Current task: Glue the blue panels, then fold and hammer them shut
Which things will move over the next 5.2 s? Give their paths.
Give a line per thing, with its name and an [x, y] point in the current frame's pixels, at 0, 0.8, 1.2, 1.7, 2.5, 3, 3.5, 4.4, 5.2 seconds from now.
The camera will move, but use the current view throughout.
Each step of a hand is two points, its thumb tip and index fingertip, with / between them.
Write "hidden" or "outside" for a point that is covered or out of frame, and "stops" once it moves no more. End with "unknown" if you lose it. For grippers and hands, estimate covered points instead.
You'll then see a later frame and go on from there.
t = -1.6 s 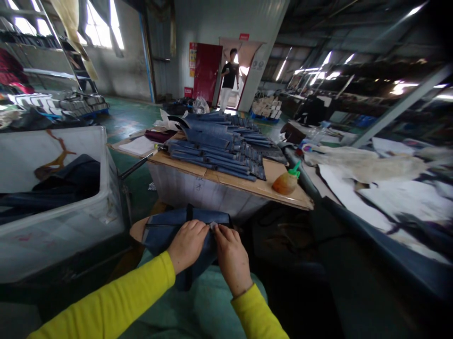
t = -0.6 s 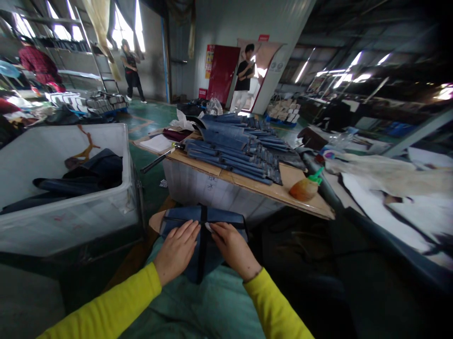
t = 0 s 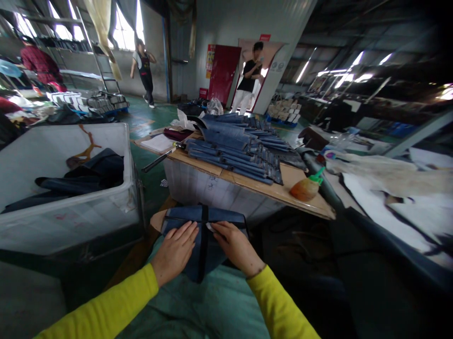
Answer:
flat wooden glue spreader: [210, 228] [207, 225] [206, 219] [218, 222] [210, 227] [205, 226] [185, 221] [183, 219] [222, 233]
left hand: [193, 245]/[200, 230] [197, 232]/[205, 227] [198, 232]/[205, 226] [203, 233]/[212, 223] [200, 234]/[208, 225] [192, 234]/[200, 225] [177, 230]/[185, 221] [166, 231]/[178, 218] [168, 164]/[165, 164]
right hand: [217, 233]/[209, 225] [215, 230]/[205, 225] [214, 225]/[203, 220] [229, 233]/[218, 219] [216, 234]/[209, 223] [212, 231]/[204, 222] [192, 229]/[184, 218] [190, 226]/[182, 217] [228, 243]/[222, 230]

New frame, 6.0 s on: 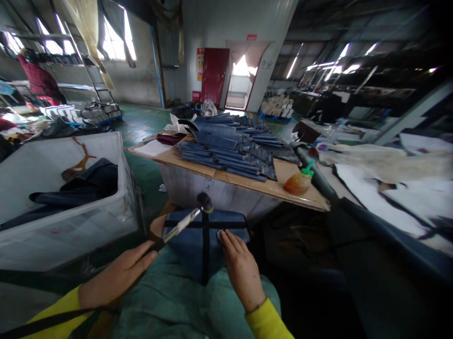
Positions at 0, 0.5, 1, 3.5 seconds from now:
flat wooden glue spreader: [219, 234] [221, 237] [223, 236] [237, 226]
right hand: [228, 249]/[221, 233] [230, 251]/[221, 234] [231, 252]/[223, 234] [240, 231]/[237, 222]

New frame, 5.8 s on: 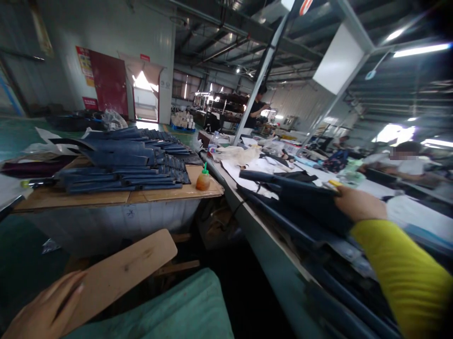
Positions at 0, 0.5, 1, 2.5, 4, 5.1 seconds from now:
blue panel with black seam strips: [308, 200] [283, 222] [238, 261] outside [120, 273] [116, 282]
flat wooden glue spreader: [333, 186] [308, 190] [270, 195] [134, 172] [184, 239] [178, 227]

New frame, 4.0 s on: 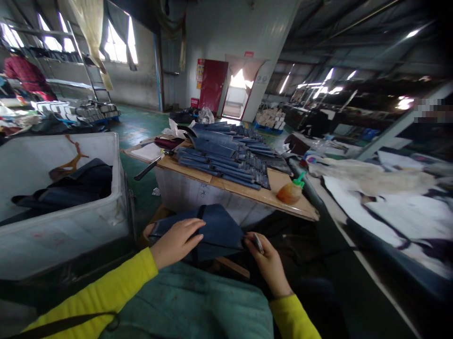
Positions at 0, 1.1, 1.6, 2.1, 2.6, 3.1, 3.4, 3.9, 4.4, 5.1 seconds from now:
blue panel with black seam strips: [202, 234] [196, 238] [197, 238] [198, 237] [198, 235] [193, 236] [192, 234] [194, 242] [194, 243] [193, 238]
flat wooden glue spreader: [258, 242] [250, 226] [252, 233] [246, 236] [237, 231] [224, 231] [214, 231] [201, 234] [199, 237] [196, 230]
left hand: [201, 237]/[207, 224] [229, 242]/[236, 233] [230, 241]/[237, 234] [237, 241]/[238, 236] [230, 243]/[236, 235] [214, 242]/[222, 233] [204, 244]/[213, 234] [185, 254]/[194, 237] [187, 251]/[193, 238] [189, 244]/[195, 236]
right hand: [248, 242]/[245, 238] [240, 226]/[240, 226] [245, 231]/[236, 230] [248, 242]/[246, 230] [241, 240]/[237, 229] [230, 243]/[223, 229] [220, 244]/[213, 230] [207, 244]/[201, 231] [206, 246]/[198, 235] [204, 235]/[195, 232]

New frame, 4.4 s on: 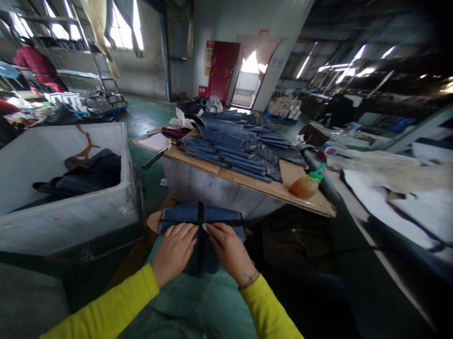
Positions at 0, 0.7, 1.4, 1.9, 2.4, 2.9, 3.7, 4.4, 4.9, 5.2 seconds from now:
flat wooden glue spreader: [206, 228] [203, 221] [216, 221] [216, 223] [195, 222] [175, 220] [174, 221] [193, 215] [199, 220] [199, 221]
left hand: [194, 240]/[200, 228] [196, 234]/[202, 226] [203, 234]/[210, 224] [200, 237]/[208, 226] [186, 235]/[195, 226] [166, 232]/[173, 225] [161, 232]/[169, 221] [181, 233]/[188, 223] stops
right hand: [213, 236]/[205, 226] [211, 226]/[202, 223] [224, 231]/[214, 219] [224, 232]/[216, 220] [202, 233]/[192, 221] [180, 230]/[171, 219] [181, 231]/[172, 220] [198, 222]/[192, 210] [203, 227]/[199, 225] [204, 229]/[200, 228]

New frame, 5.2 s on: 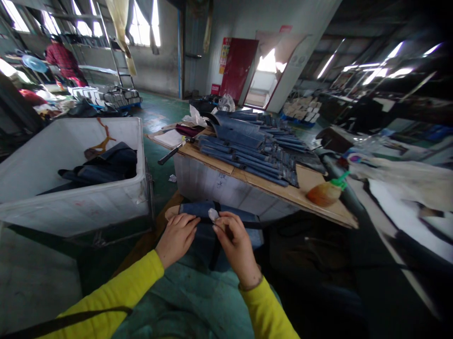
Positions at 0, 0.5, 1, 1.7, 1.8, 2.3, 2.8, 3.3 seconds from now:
flat wooden glue spreader: [215, 218] [214, 227] [207, 240] [208, 241] [208, 240] [208, 241] [209, 240] [208, 230]
left hand: [195, 229]/[202, 220] [209, 212]/[213, 209] [208, 215]/[212, 212] [209, 216]/[213, 213] [209, 216]/[213, 213] [210, 217]/[214, 213] [209, 216]/[214, 213] [208, 212]/[213, 209]
right hand: [219, 227]/[216, 226] [221, 228]/[220, 225] [222, 224]/[220, 220] [224, 223]/[222, 220] [224, 223]/[222, 220] [224, 223]/[222, 220] [224, 223]/[221, 220] [205, 241]/[207, 223]

